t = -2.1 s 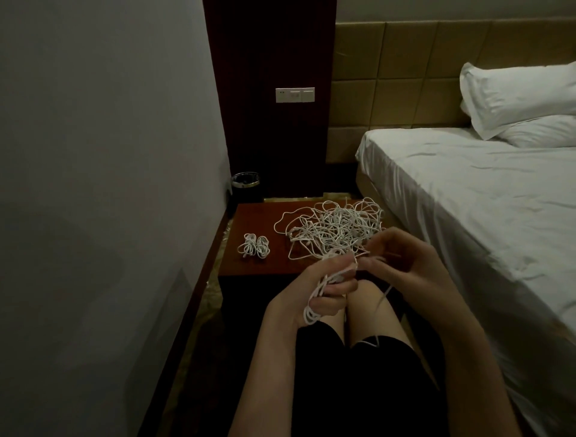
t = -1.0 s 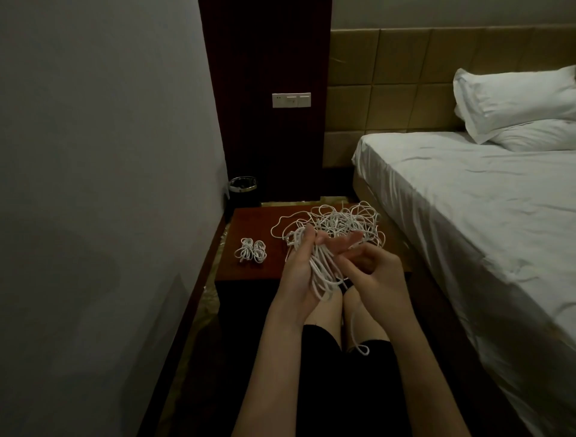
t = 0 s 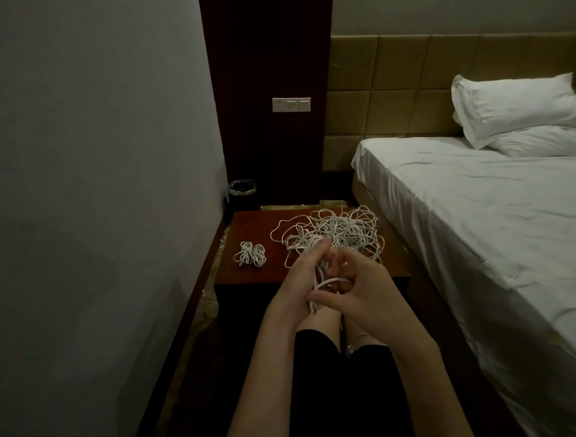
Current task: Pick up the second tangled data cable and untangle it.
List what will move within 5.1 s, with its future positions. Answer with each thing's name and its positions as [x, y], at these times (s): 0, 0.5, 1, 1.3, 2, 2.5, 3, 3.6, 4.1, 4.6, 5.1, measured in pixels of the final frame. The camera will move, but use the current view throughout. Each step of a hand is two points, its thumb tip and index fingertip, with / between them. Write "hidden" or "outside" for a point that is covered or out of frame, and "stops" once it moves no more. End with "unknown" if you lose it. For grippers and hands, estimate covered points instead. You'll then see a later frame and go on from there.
white USB data cable: [320, 281] [324, 285] [324, 273] [331, 268] [340, 260] [353, 273] [329, 261] [346, 249] [362, 270] [337, 256] [358, 265]
left hand: [335, 235]/[342, 260] [349, 243]/[359, 266] [314, 224]/[346, 255] [340, 234]/[359, 266] [320, 215]/[315, 248] [350, 233]/[339, 264] [325, 218]/[323, 249] [334, 210]/[331, 242] [366, 227]/[356, 253] [339, 214]/[331, 241] [358, 224]/[341, 252]
right hand: [305, 295]/[323, 276] [337, 275]/[337, 258] [307, 301]/[308, 275] [323, 277]/[325, 288] [350, 257]/[355, 290] [368, 240]/[359, 260] [328, 254]/[337, 287] [338, 262]/[341, 289] [369, 242]/[356, 258] [345, 241]/[344, 275] [354, 257]/[351, 263]

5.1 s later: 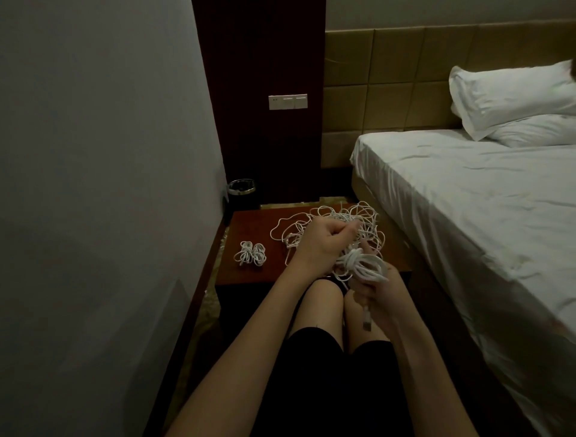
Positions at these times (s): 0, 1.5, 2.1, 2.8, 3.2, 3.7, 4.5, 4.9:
white USB data cable: [356, 261] [338, 251] [344, 247] [362, 260] [354, 266] [370, 265] [341, 254] [315, 248]
left hand: [355, 220]/[339, 249] [340, 232]/[346, 243] [340, 231]/[341, 236] [363, 241]/[361, 243] [349, 238]/[359, 244] [355, 260]/[356, 246] [340, 255]/[329, 237] [315, 253]/[306, 239]
right hand: [353, 253]/[350, 259] [350, 253]/[342, 270] [350, 246]/[342, 259] [369, 238]/[363, 239] [373, 241]/[359, 241] [386, 241]/[374, 240] [344, 258]/[348, 242] [322, 256]/[323, 243]

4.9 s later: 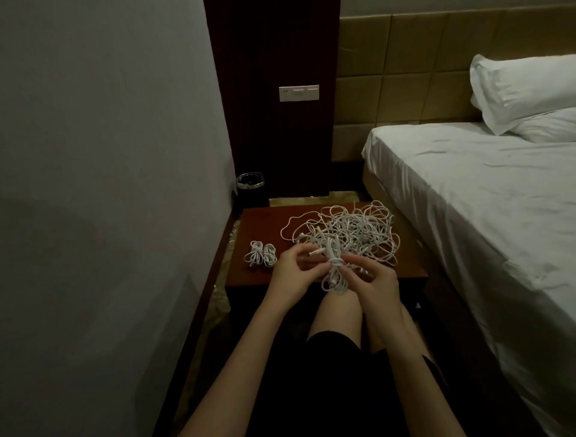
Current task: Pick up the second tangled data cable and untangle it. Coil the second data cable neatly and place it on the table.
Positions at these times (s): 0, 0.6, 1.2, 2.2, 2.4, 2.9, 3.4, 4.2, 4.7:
white USB data cable: [334, 263] [282, 240] [278, 246] [293, 244] stops
white data cable: hidden hidden hidden [297, 205] [309, 180] [321, 179] [339, 112] [366, 111] [344, 146]
left hand: [332, 264]/[323, 248] [279, 243]/[272, 234] [275, 250]/[271, 237] [306, 210]/[303, 203] [317, 203]/[323, 213] [323, 145]/[321, 159] [343, 187]/[345, 184] [350, 228]/[353, 233] [334, 136]/[342, 141]
right hand: [339, 266]/[340, 253] [283, 241]/[286, 238] [282, 251]/[277, 247] [293, 190]/[293, 187] [311, 149]/[308, 145] [312, 192]/[316, 196] [339, 118]/[337, 132] [360, 111]/[356, 122] [332, 165]/[331, 175]

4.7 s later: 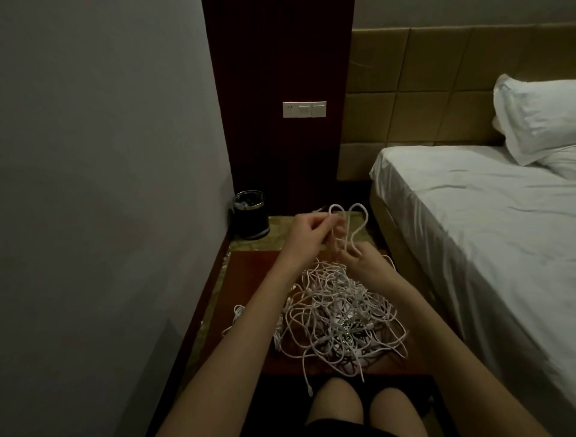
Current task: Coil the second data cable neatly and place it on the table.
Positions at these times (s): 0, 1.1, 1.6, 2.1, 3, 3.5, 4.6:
white data cable: [347, 227] [339, 202] [362, 177] [377, 256] [334, 310] [300, 329] outside
left hand: [333, 215]/[343, 222] [315, 182]/[338, 193] [332, 250]/[328, 243] [302, 273]/[311, 266] [320, 248]/[344, 250] [255, 252]/[270, 274] [341, 389]/outside
right hand: [330, 247]/[328, 260] [338, 209]/[325, 230] [381, 165]/[378, 181] [388, 254]/[380, 269] [325, 290]/[322, 316] [308, 333]/[306, 348] [320, 436]/[321, 409]

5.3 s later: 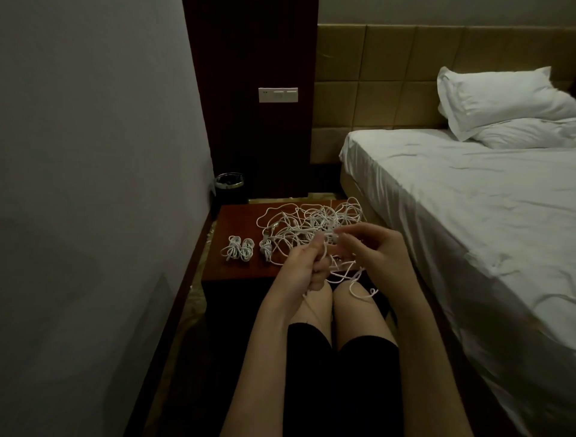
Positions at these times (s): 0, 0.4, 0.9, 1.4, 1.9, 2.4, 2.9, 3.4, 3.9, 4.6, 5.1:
white data cable: [335, 263] [311, 263] [299, 271] [296, 285] [307, 284] [313, 297] [313, 298] [319, 307] [304, 281] [286, 294] [293, 298]
left hand: [324, 229]/[332, 256] [298, 224]/[329, 233] [275, 226]/[292, 242] [275, 225]/[290, 246] [289, 230]/[302, 253] [312, 239]/[323, 266] [329, 250]/[333, 280] [339, 262]/[326, 290] [300, 246]/[325, 260] [268, 243]/[283, 267] [280, 243]/[292, 269]
right hand: [338, 236]/[334, 232] [312, 253]/[311, 253] [309, 273]/[310, 274] [307, 293]/[300, 294] [293, 293]/[308, 289] [302, 289]/[304, 285] [322, 286]/[316, 278] [339, 273]/[337, 274] [332, 266]/[331, 264] [309, 302]/[313, 306] [309, 300]/[305, 300]

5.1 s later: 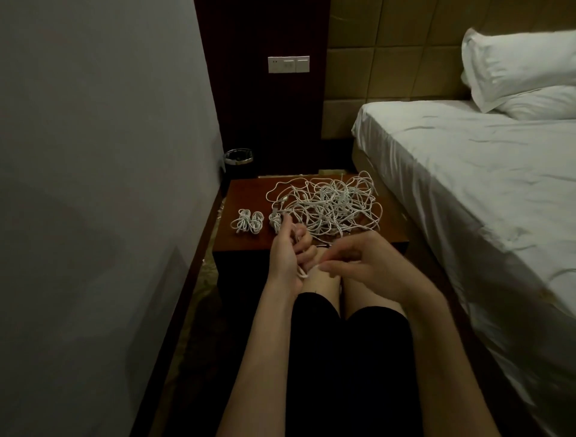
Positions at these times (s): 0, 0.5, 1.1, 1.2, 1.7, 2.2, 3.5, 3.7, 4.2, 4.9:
white data cable: [301, 265] [314, 266] [326, 269] [328, 269] [318, 254] [298, 253] [320, 274] [316, 267] [320, 259] [303, 246]
left hand: [290, 212]/[301, 237] [324, 224]/[329, 253] [344, 228]/[335, 260] [344, 227]/[338, 263] [308, 214]/[342, 225] [270, 209]/[287, 230] [343, 231]/[339, 266] [337, 229]/[329, 260] [326, 223]/[334, 255] [278, 208]/[293, 224]
right hand: [318, 266]/[313, 266] [316, 259]/[321, 251] [338, 239]/[336, 237] [343, 241]/[336, 238] [319, 248]/[314, 246] [308, 263]/[310, 266] [323, 253]/[329, 253] [330, 248]/[331, 248] [341, 231]/[340, 231] [331, 245]/[327, 238]

